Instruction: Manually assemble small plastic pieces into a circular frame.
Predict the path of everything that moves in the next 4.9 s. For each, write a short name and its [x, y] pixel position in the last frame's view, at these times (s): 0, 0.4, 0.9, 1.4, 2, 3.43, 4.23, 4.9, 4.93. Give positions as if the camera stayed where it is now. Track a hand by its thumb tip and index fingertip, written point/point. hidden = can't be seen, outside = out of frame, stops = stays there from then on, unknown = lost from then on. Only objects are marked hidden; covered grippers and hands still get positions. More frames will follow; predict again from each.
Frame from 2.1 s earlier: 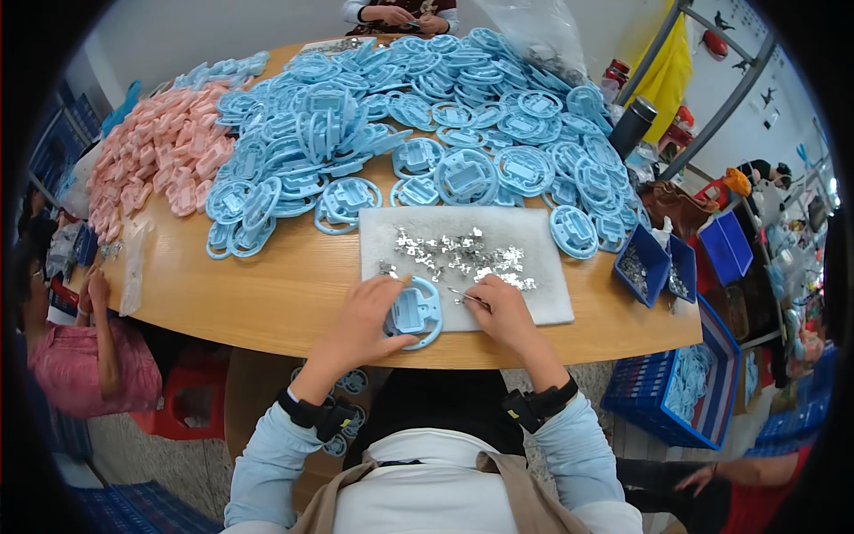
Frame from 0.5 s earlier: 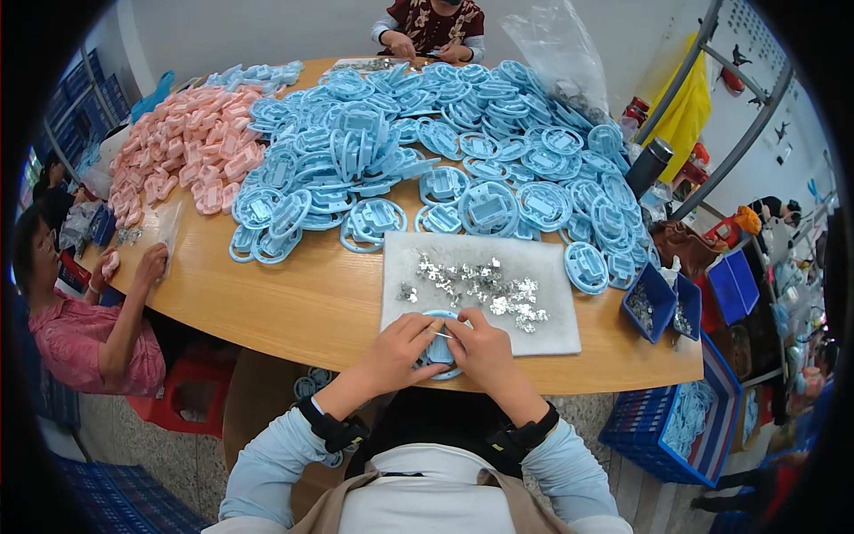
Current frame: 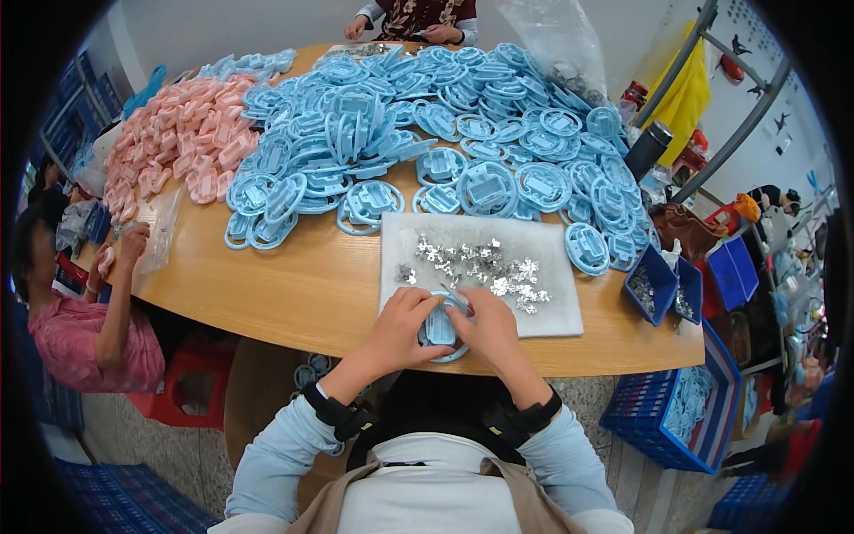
light blue round plastic frame: [442, 327] [444, 325] [444, 335] [439, 354] [429, 322] [441, 318] [434, 328] stops
metal tweezers: [456, 296] [459, 298] [464, 300] [485, 322] [486, 288] [443, 290] hidden hidden hidden
left hand: [446, 348]/[440, 300] [448, 342]/[438, 299] [450, 364]/[446, 315] [430, 346]/[435, 344] [417, 333]/[430, 333] [450, 341]/[434, 292] [439, 349]/[423, 297] [435, 349]/[427, 307] [435, 349]/[426, 308]
right hand: [454, 311]/[457, 291] [462, 343]/[450, 316] [455, 329]/[458, 303] [452, 343]/[457, 316] [498, 295]/[494, 289] [448, 297]/[452, 291] [451, 341]/[440, 309] [448, 351]/[438, 323] [447, 352]/[437, 323]

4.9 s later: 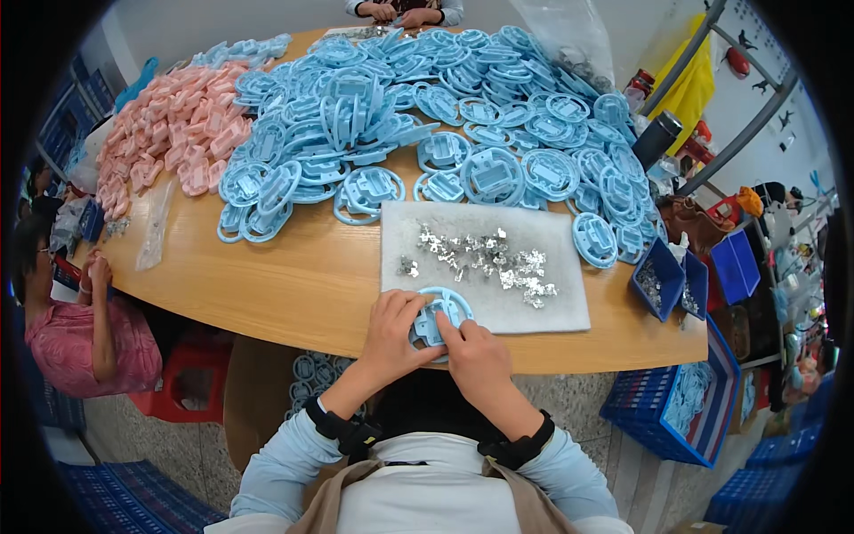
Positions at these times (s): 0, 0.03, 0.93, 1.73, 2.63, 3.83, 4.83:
light blue round plastic frame: [439, 322] [439, 323] [443, 352] [400, 314] [436, 324] [444, 326] [276, 384]
metal tweezers: hidden hidden [493, 331] [475, 281] [462, 315] [454, 281] hidden
left hand: [438, 343]/[429, 300] [438, 343]/[429, 300] [429, 346]/[438, 346] [392, 299]/[395, 288] [443, 347]/[436, 276] [447, 352]/[436, 289] [231, 369]/[217, 352]
right hand: [451, 345]/[441, 316] [450, 346]/[440, 316] [476, 340]/[471, 316] [472, 290]/[478, 286] [453, 315]/[455, 307] [447, 312]/[454, 285] [378, 214]/[386, 186]

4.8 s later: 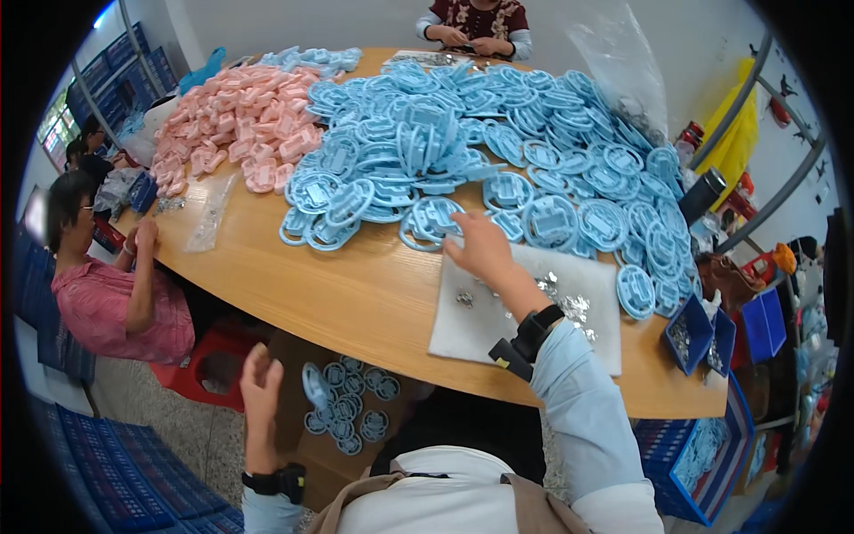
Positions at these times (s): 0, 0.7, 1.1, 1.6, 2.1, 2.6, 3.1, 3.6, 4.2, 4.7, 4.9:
metal tweezers: hidden hidden hidden [523, 313] [499, 304] [553, 323] [522, 326] [518, 334] [513, 336] hidden hidden
light blue round plastic frame: [436, 219] [407, 250] [407, 258] [413, 245] [419, 230] [505, 334] [509, 346] [506, 347] [504, 346] [509, 344] [508, 353]
light blue round plastic frame: [348, 203] [345, 241] [344, 241] [341, 250] stops
light blue round plastic frame: [423, 234] [399, 266] [402, 279] [419, 261] [419, 244] [419, 227] stops
light blue round plastic frame: [331, 231] [311, 266] [314, 273] stops
left hand: [274, 364]/[263, 345] [367, 268]/[359, 231] [393, 277]/[378, 257] [430, 283]/[414, 246] [436, 244]/[413, 216] [486, 348]/[513, 340] [509, 365]/[503, 309] [502, 359]/[504, 322] [501, 360]/[503, 325] [506, 362]/[504, 319] [511, 376]/[512, 328]
right hand: [443, 244]/[453, 219] [412, 289]/[412, 271] [416, 304]/[413, 281] [521, 317]/[520, 315] [508, 308]/[507, 304] [544, 323]/[547, 321] [513, 325]/[517, 320] [509, 334]/[512, 321] [510, 337]/[510, 326] [518, 328]/[524, 311] [512, 339]/[517, 321]

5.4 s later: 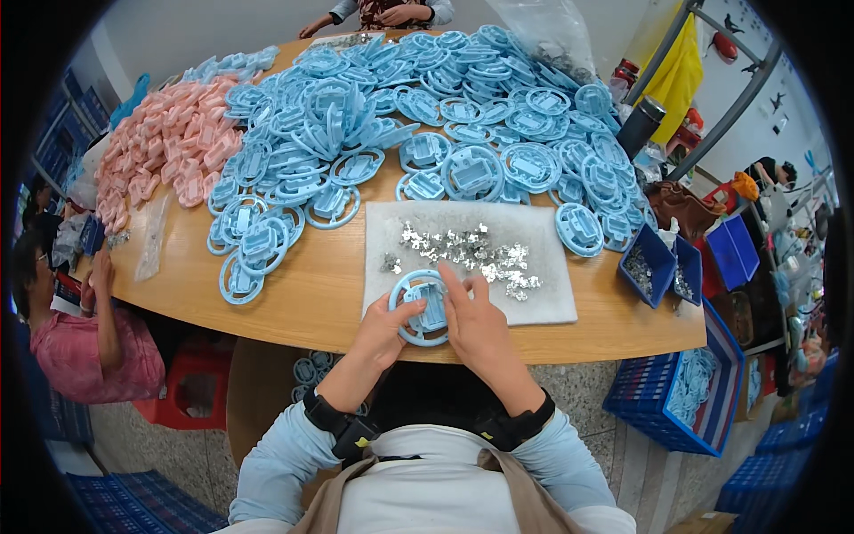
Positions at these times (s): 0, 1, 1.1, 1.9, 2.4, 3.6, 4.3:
metal tweezers: hidden hidden hidden [495, 278] [445, 289] hidden hidden
light blue round plastic frame: [423, 307] [431, 344] [430, 342] [435, 328] [433, 312] [441, 306] [441, 302]
left hand: [423, 299]/[422, 287] [425, 329]/[431, 323] [427, 329]/[431, 322] [434, 373]/[431, 361] [442, 338]/[426, 282] [444, 327]/[434, 282] [438, 317]/[429, 282]
right hand: [450, 302]/[445, 271] [453, 322]/[452, 297] [456, 315]/[454, 295] [491, 281]/[491, 276] [442, 295]/[441, 289] [454, 325]/[447, 296] [445, 308]/[444, 293]

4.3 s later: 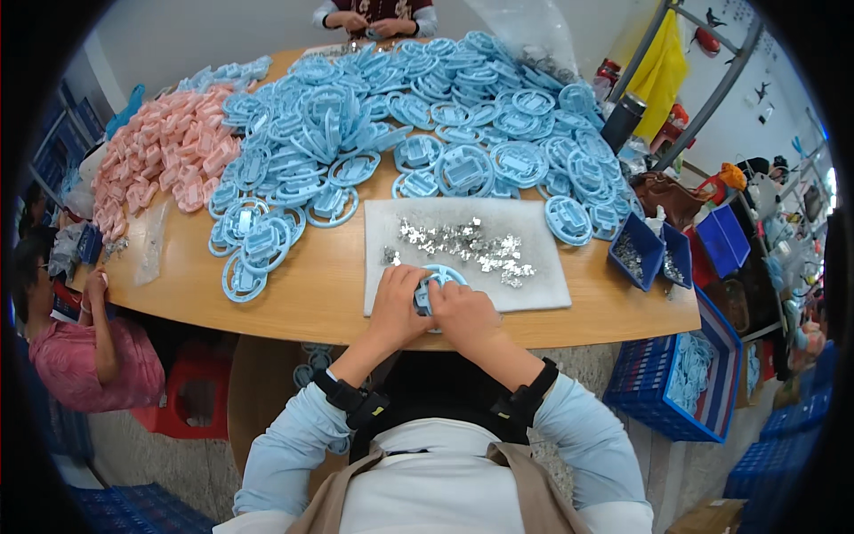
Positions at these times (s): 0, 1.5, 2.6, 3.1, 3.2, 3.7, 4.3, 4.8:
metal tweezers: hidden [473, 252] [444, 285] [432, 291] [422, 298] [451, 275] hidden hidden
light blue round plastic frame: [439, 295] [431, 307] [435, 309] [432, 309] [431, 310] [435, 307] [376, 349] [336, 378]
left hand: [437, 309]/[427, 276] [437, 288]/[428, 275] [442, 329]/[425, 280] [440, 329]/[426, 281] [438, 328]/[426, 281] [441, 329]/[427, 279] [369, 322]/[379, 323] [329, 366]/[335, 363]
right hand: [443, 301]/[441, 286] [475, 258]/[478, 259] [440, 294]/[437, 285] [441, 298]/[438, 289] [441, 303]/[436, 291] [439, 294]/[444, 271] [382, 335]/[381, 308] [344, 375]/[334, 341]

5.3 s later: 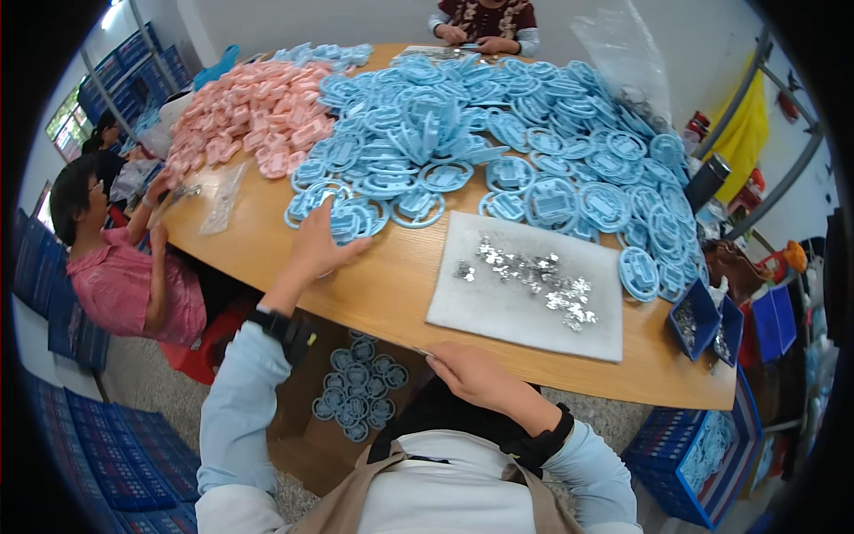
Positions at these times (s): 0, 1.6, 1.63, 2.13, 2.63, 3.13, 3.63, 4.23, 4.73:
metal tweezers: [423, 352] [522, 305] [530, 303] [533, 306] [536, 308] [536, 312] [512, 330] [516, 326] [526, 328]
light blue round plastic frame: [346, 222] [470, 314] [470, 316] [489, 337] [496, 340] stops
left hand: [364, 241]/[332, 197] [455, 352]/[488, 309] [458, 352]/[492, 310] [466, 374]/[512, 341] [474, 374]/[517, 335] [494, 364]/[500, 308] stops
right hand: [439, 358]/[435, 351] [525, 316]/[524, 305] [528, 316]/[527, 304] [523, 316]/[525, 310] [531, 316]/[533, 311] [535, 319]/[534, 310] [509, 334]/[509, 322] [509, 331]/[510, 322] [513, 351]/[520, 322]

